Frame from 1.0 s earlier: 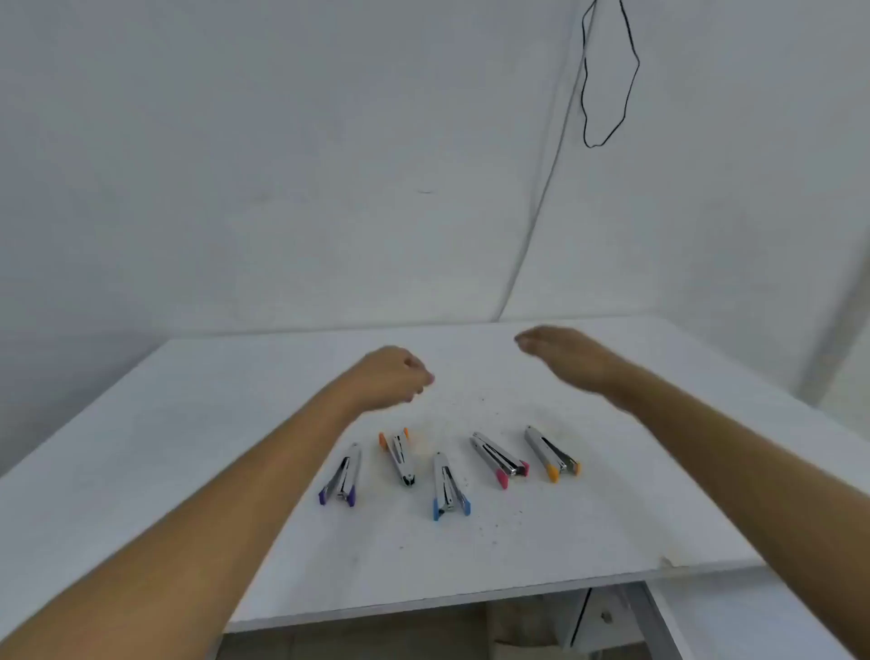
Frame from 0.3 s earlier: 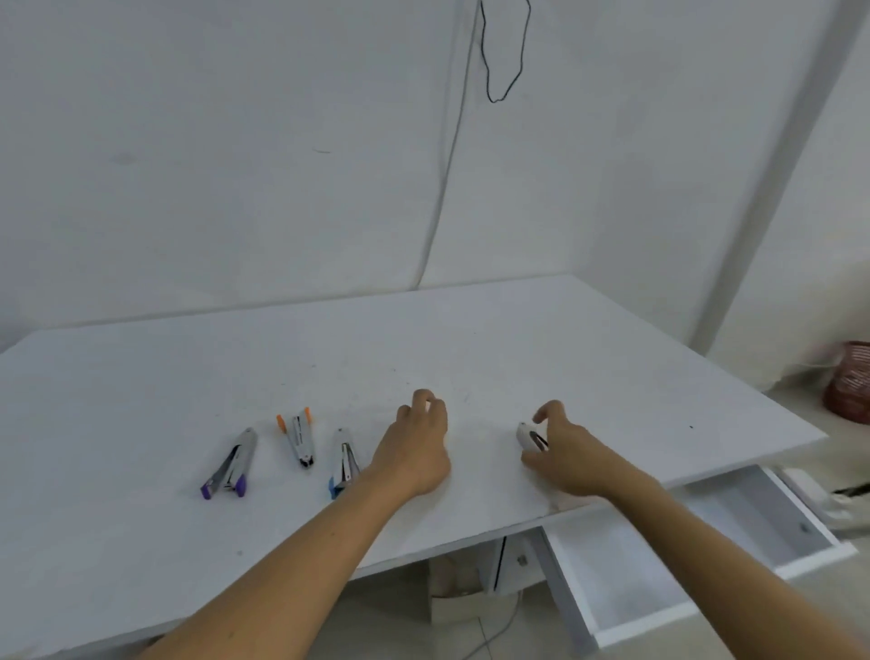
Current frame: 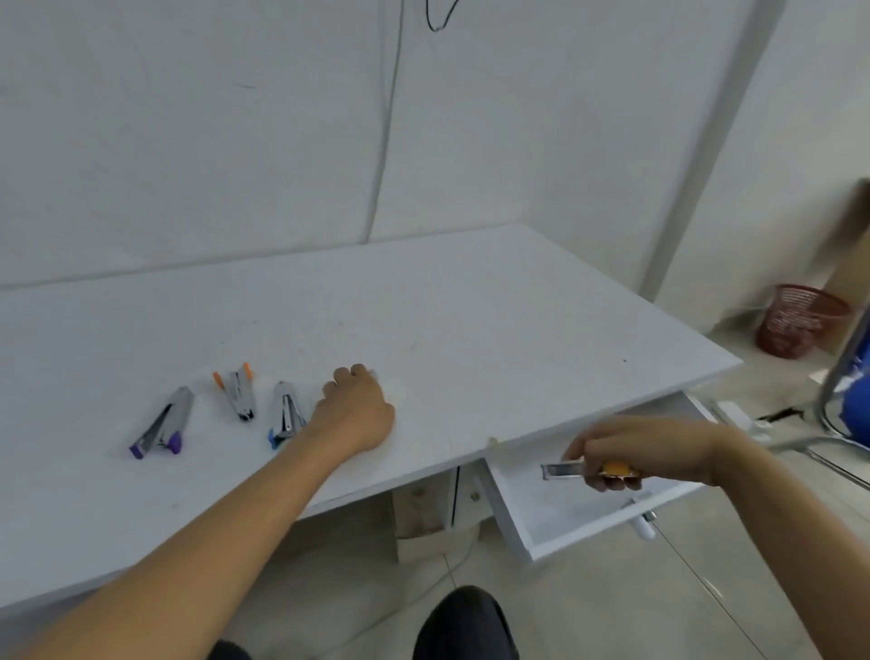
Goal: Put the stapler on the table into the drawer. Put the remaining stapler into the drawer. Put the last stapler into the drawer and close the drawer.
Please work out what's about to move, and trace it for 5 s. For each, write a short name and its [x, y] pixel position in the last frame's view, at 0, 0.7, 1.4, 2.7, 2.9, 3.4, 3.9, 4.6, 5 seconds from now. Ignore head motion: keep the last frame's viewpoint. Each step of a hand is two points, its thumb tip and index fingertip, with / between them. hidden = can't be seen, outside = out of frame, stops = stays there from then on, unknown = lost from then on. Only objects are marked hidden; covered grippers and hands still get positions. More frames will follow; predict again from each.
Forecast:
yellow-tipped stapler: [593, 471] [594, 509] stops
blue-tipped stapler: [285, 415] [285, 415] [285, 415] [556, 500] [650, 485] [633, 443] [636, 450] stops
orange-tipped stapler: [238, 392] [238, 392] [238, 392] [433, 406] [547, 429] [582, 466] [596, 464] stops
left hand: [382, 400]/[358, 374] [587, 490]/[535, 444] [499, 489]/[516, 472] [427, 420]/[434, 423] [548, 454]/[556, 453] [584, 493]/[587, 495] [593, 487]/[587, 448] [284, 434]/[303, 415] [123, 451]/[119, 424]
right hand: [585, 466]/[587, 482] [631, 469]/[611, 443] [556, 417]/[533, 420] [545, 502]/[528, 499] [648, 483]/[653, 503] [656, 453]/[635, 430] [691, 439]/[654, 422] [359, 417]/[339, 415] [155, 464]/[145, 402]

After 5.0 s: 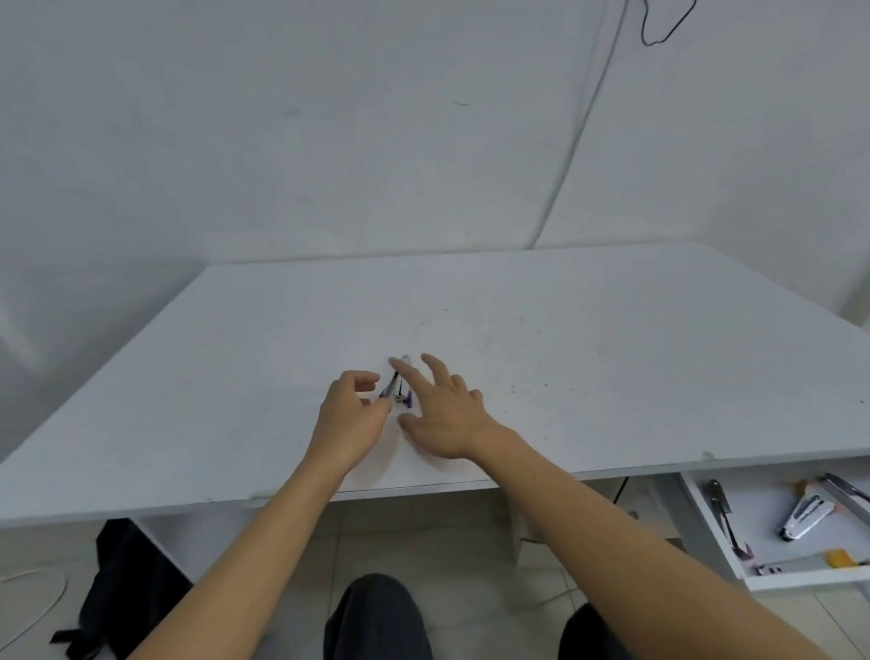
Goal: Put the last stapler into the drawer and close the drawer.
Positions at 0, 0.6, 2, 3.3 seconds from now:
purple-tipped stapler: [398, 385] [539, 408] [806, 497] hidden
left hand: [385, 396]/[379, 374] [495, 416]/[494, 391] [746, 469]/[756, 405] [774, 447]/[757, 409]
right hand: [402, 412]/[393, 360] [551, 407]/[553, 399] outside [732, 465]/[758, 443]

